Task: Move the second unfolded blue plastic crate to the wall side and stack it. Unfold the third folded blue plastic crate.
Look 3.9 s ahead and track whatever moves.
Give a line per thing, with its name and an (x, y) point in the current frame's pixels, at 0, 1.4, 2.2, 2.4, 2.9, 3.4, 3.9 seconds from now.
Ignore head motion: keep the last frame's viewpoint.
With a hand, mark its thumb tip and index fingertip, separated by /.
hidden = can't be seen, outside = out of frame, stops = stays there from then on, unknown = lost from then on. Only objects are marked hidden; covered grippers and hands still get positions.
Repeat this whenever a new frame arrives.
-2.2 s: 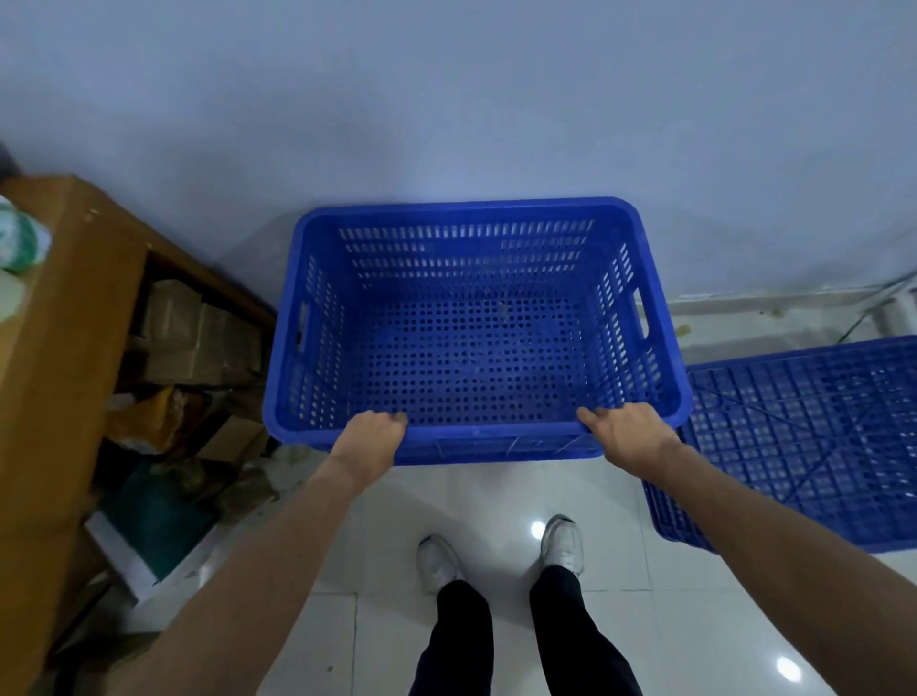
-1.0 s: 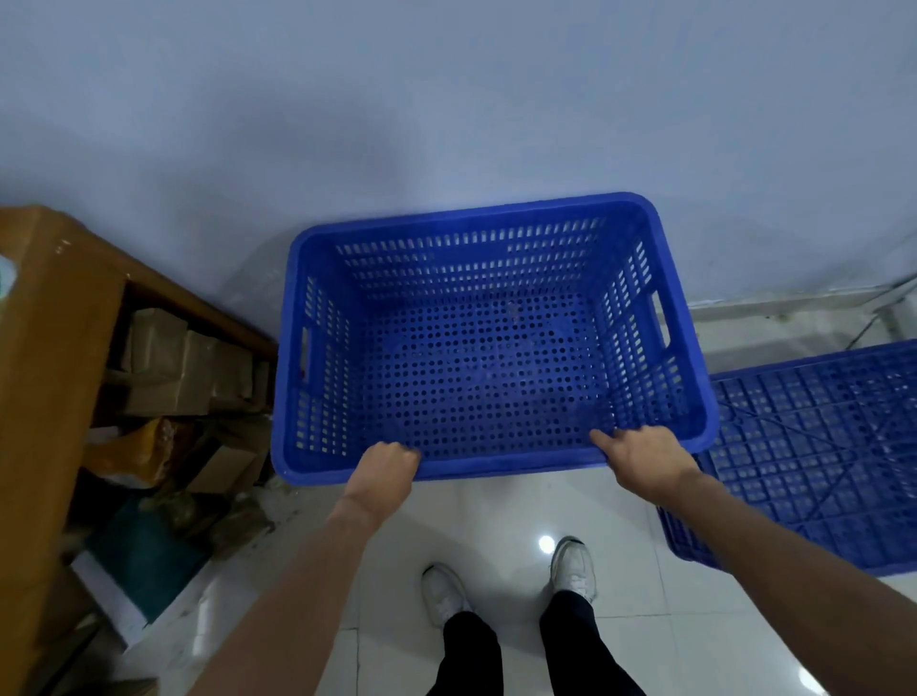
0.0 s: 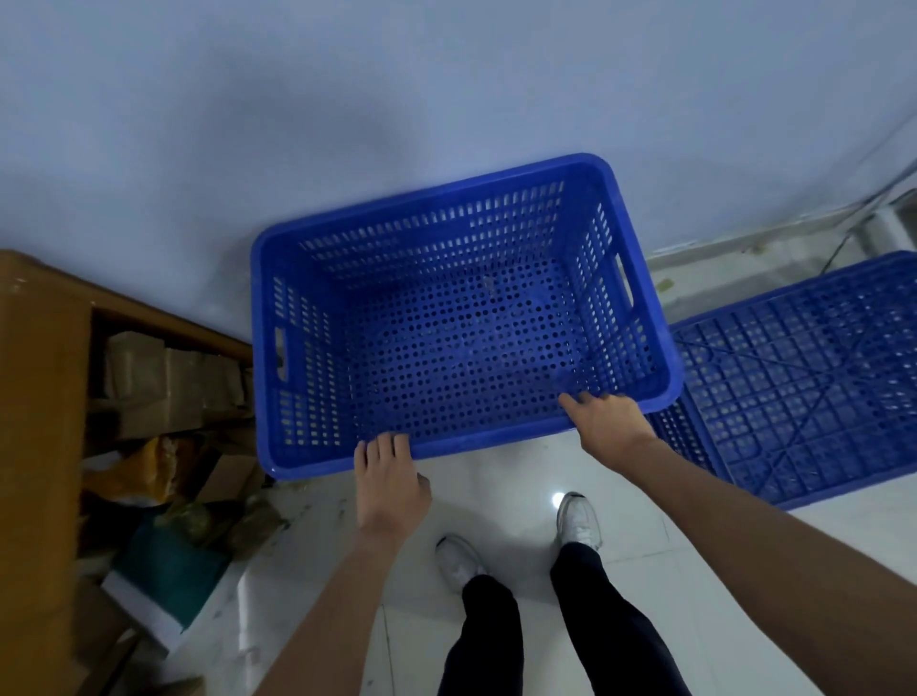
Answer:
blue perforated plastic crate: (810, 385) (810, 385) (810, 385) (810, 385) (813, 382) (800, 385) (834, 462)
left hand: (417, 474)/(403, 441) (713, 667)/(668, 610) (896, 518)/(841, 516) (862, 434)/(822, 432) (762, 340)/(757, 323) (741, 323)/(730, 303) (761, 385)/(745, 377)
right hand: (592, 417)/(566, 385) outside outside outside (877, 478)/(884, 490) (857, 485)/(861, 495) (907, 579)/(913, 591)

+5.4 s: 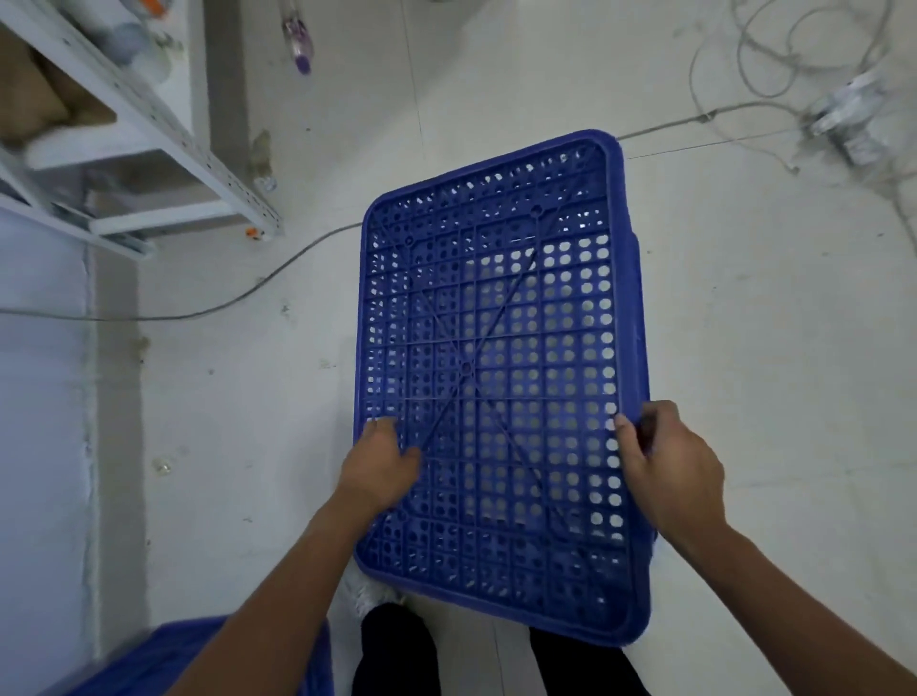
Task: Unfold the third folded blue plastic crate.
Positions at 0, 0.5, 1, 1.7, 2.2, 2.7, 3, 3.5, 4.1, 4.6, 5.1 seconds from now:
blue perforated plastic crate: (494, 380) (450, 372) (396, 377) (379, 388) (438, 392) (497, 390) (491, 386) (456, 399) (429, 395) (418, 404) (420, 404)
left hand: (416, 445)/(401, 424) (447, 507)/(428, 472) (251, 471)/(240, 466) (238, 502)/(241, 477) (305, 510)/(319, 480) (386, 497)/(386, 492) (385, 457)/(391, 455) (369, 477)/(344, 492) (291, 471)/(279, 481) (285, 483)/(274, 484) (281, 461)/(272, 443)
right hand: (623, 418)/(641, 424) (443, 434)/(454, 407) (458, 457)/(473, 417) (428, 444)/(435, 468) (505, 462)/(509, 490) (548, 466)/(566, 515) (476, 479)/(506, 498) (360, 516)/(375, 508) (440, 474)/(473, 445) (526, 411)/(544, 402) (526, 404)/(537, 387)

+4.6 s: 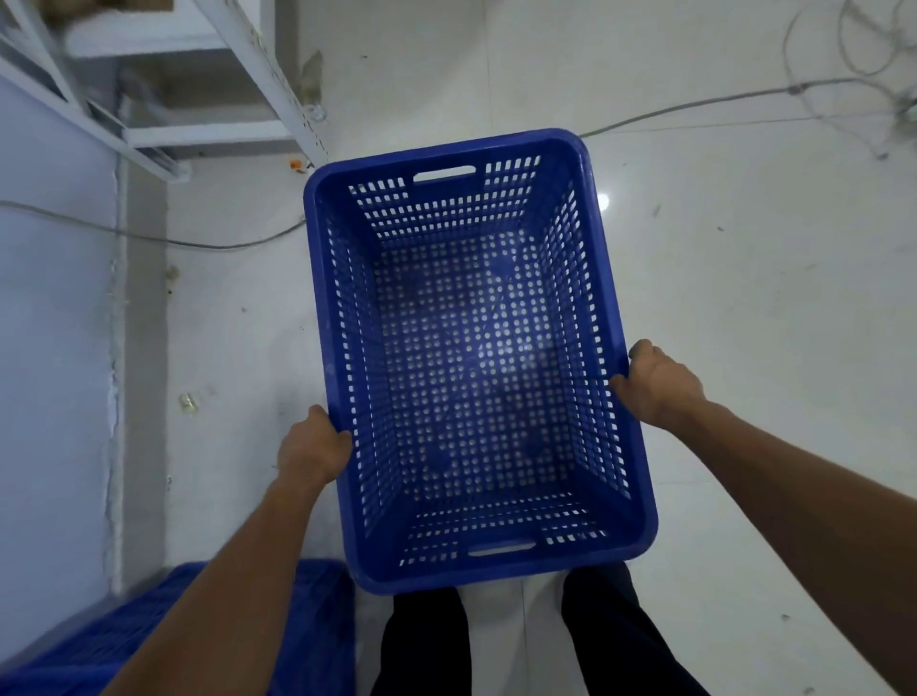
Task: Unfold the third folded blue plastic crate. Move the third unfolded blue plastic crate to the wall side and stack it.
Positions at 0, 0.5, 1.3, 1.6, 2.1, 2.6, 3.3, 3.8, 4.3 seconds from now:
blue perforated plastic crate: (476, 362) (477, 361) (536, 425) (646, 462) outside hidden hidden hidden hidden
left hand: (344, 428)/(331, 429) (343, 405)/(331, 385) (353, 425)/(340, 418) (346, 475)/(334, 482) unknown
right hand: (618, 375)/(635, 368) (616, 367)/(624, 352) (713, 359)/(723, 356) outside unknown

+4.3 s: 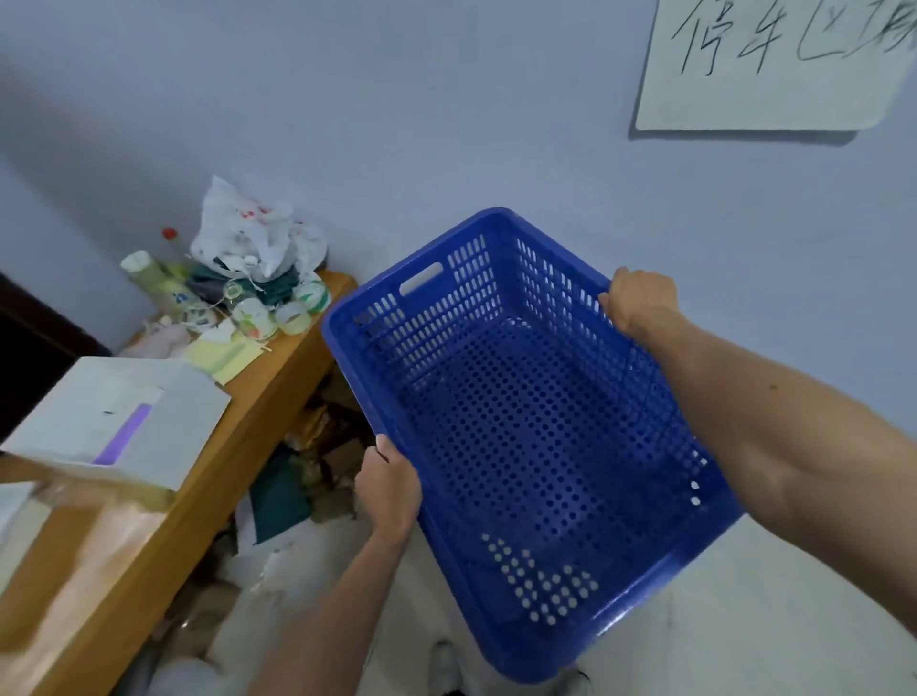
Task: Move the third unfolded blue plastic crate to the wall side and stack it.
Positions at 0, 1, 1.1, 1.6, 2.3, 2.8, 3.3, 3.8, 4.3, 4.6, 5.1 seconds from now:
blue perforated plastic crate: (530, 438) (535, 393) (537, 390) (527, 385) (501, 383) (506, 379) (526, 365) (543, 351) (543, 359) stops
left hand: (376, 434)/(401, 465) (472, 445)/(482, 469) (474, 438)/(483, 467) (482, 427)/(486, 463) (452, 413)/(437, 401) (423, 417)/(420, 412) (450, 407)/(442, 406) (465, 394)/(457, 394) (456, 403)/(456, 397) stops
right hand: (613, 291)/(627, 296) (562, 266)/(578, 245) (562, 272)/(583, 249) (507, 418)/(524, 412) (585, 483)/(566, 460) (587, 476)/(571, 454) (619, 450)/(614, 438) (630, 435)/(627, 424) (626, 440)/(623, 420) (626, 440)/(624, 429) (629, 444)/(627, 436)

